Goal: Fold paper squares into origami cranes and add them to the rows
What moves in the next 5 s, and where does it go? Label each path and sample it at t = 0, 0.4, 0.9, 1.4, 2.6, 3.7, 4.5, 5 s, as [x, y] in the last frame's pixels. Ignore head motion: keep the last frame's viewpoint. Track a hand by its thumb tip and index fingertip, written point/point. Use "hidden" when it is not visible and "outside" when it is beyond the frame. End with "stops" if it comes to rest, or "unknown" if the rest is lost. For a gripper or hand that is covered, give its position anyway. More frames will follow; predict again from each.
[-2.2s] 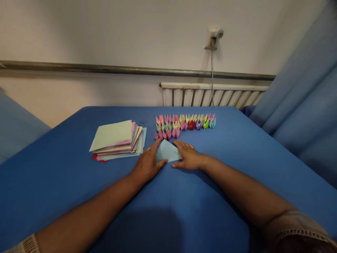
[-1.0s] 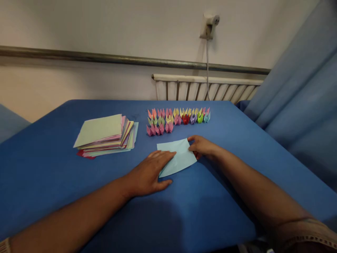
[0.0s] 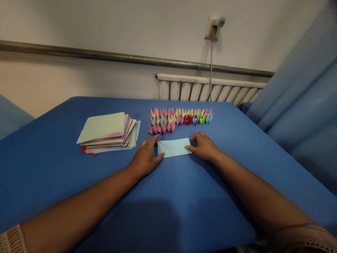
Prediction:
light blue origami paper: [174, 148] [174, 148] [174, 148] [171, 145] [170, 147] [169, 147] stops
left hand: [163, 153]/[160, 136] [165, 154]/[164, 141] [165, 154]/[165, 143] [164, 147]/[158, 133] [161, 144]/[161, 146] [159, 143]/[156, 150] [173, 185]/[167, 157] [181, 164]/[176, 143]
right hand: [186, 147]/[191, 142] [181, 152]/[186, 142] [180, 151]/[188, 142] [180, 146]/[181, 132] [182, 143]/[187, 146] [179, 145]/[176, 138] [166, 174]/[163, 153] [168, 173]/[164, 152]

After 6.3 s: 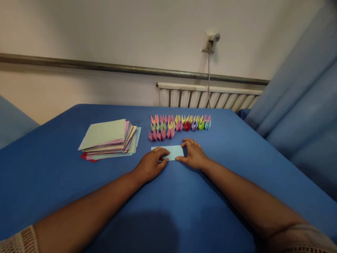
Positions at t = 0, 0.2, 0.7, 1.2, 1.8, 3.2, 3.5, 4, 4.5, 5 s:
light blue origami paper: [169, 153] [169, 152] [169, 152] [170, 152] [175, 159] [175, 150] [173, 151] [175, 149] [172, 152] [173, 152]
left hand: [167, 160]/[170, 155] [167, 161]/[171, 157] [168, 162]/[171, 157] [166, 159]/[170, 146] [167, 160]/[172, 157] [165, 154]/[163, 158] [163, 157]/[159, 158] [174, 166]/[178, 150] [175, 173]/[171, 152] [175, 173]/[167, 149]
right hand: [176, 159]/[181, 146] [175, 160]/[181, 145] [177, 158]/[180, 146] [179, 153]/[180, 152] [181, 152]/[176, 146] [182, 151]/[183, 153] [184, 151]/[189, 151] [169, 174]/[167, 154] [169, 180]/[172, 152] [181, 154]/[186, 142]

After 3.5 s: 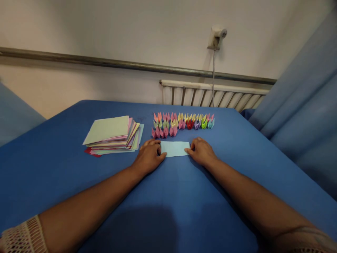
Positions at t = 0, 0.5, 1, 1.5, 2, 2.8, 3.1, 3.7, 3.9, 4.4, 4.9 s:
light blue origami paper: [175, 149] [177, 147] [174, 149] [175, 149] [176, 149] [175, 148] [177, 142] [174, 142] [174, 145] [173, 149] [178, 150]
left hand: [165, 154]/[161, 155] [176, 164]/[180, 147] [176, 170]/[173, 149] [177, 170]/[169, 147] [176, 176]/[169, 153] [168, 152]/[163, 135] [168, 145]/[166, 145] [167, 144]/[167, 143] [169, 148]/[169, 146] [172, 151]/[170, 151] [172, 154]/[170, 154]
right hand: [186, 149]/[191, 149] [171, 171]/[169, 151] [170, 177]/[174, 149] [183, 152]/[189, 140] [193, 150]/[190, 139] [182, 148]/[185, 147] [186, 143]/[188, 142] [184, 145]/[185, 149] [182, 147]/[183, 151] [177, 154]/[176, 154] [176, 157]/[173, 151]

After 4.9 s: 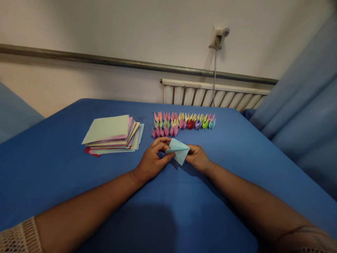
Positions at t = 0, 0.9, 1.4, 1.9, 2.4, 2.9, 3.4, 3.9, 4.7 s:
light blue origami paper: [179, 150] [178, 147] [176, 156] [174, 154] [174, 157] [175, 159] [175, 158] stops
left hand: [173, 154]/[170, 154] [174, 154]/[172, 153] [173, 151]/[170, 144] [169, 148]/[168, 144] [167, 155]/[170, 144] [172, 174]/[176, 162] [172, 164]/[173, 161] [170, 158]/[168, 160] [172, 171]/[179, 166]
right hand: [177, 157]/[174, 151] [176, 156]/[174, 156] [179, 152]/[179, 151] [177, 155]/[179, 154] [180, 159]/[181, 150] [179, 169]/[178, 159] [179, 164]/[179, 159] [181, 160]/[182, 161] [184, 162]/[179, 164]

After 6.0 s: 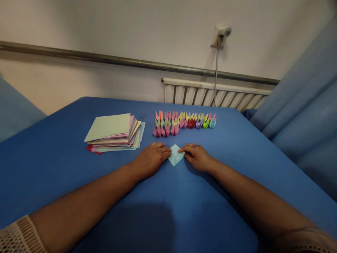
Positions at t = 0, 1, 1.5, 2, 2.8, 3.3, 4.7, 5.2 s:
light blue origami paper: [176, 155] [175, 155] [175, 157] [174, 155] [172, 157] [174, 156] [165, 153] [166, 152]
left hand: [170, 158]/[174, 157] [172, 157]/[171, 159] [170, 157]/[174, 155] [172, 160]/[173, 160] [164, 166]/[167, 164] [176, 166]/[174, 167] [161, 164]/[167, 159] [164, 159]/[164, 160]
right hand: [186, 155]/[177, 154] [180, 157]/[181, 159] [182, 158]/[175, 150] [179, 161]/[173, 158] [181, 163]/[172, 155] [178, 160]/[173, 154] [167, 165]/[169, 158] [175, 162]/[170, 155]

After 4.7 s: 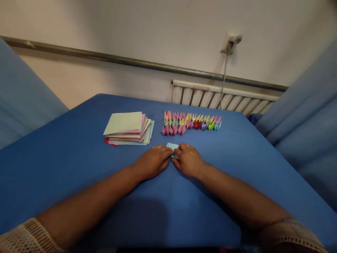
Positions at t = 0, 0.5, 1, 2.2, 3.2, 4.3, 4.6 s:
right hand: [173, 160]/[175, 154] [181, 158]/[176, 151] [175, 157]/[174, 154] [179, 151]/[176, 150] [178, 154]/[174, 152] [176, 150]/[180, 144] [176, 150]/[179, 142]

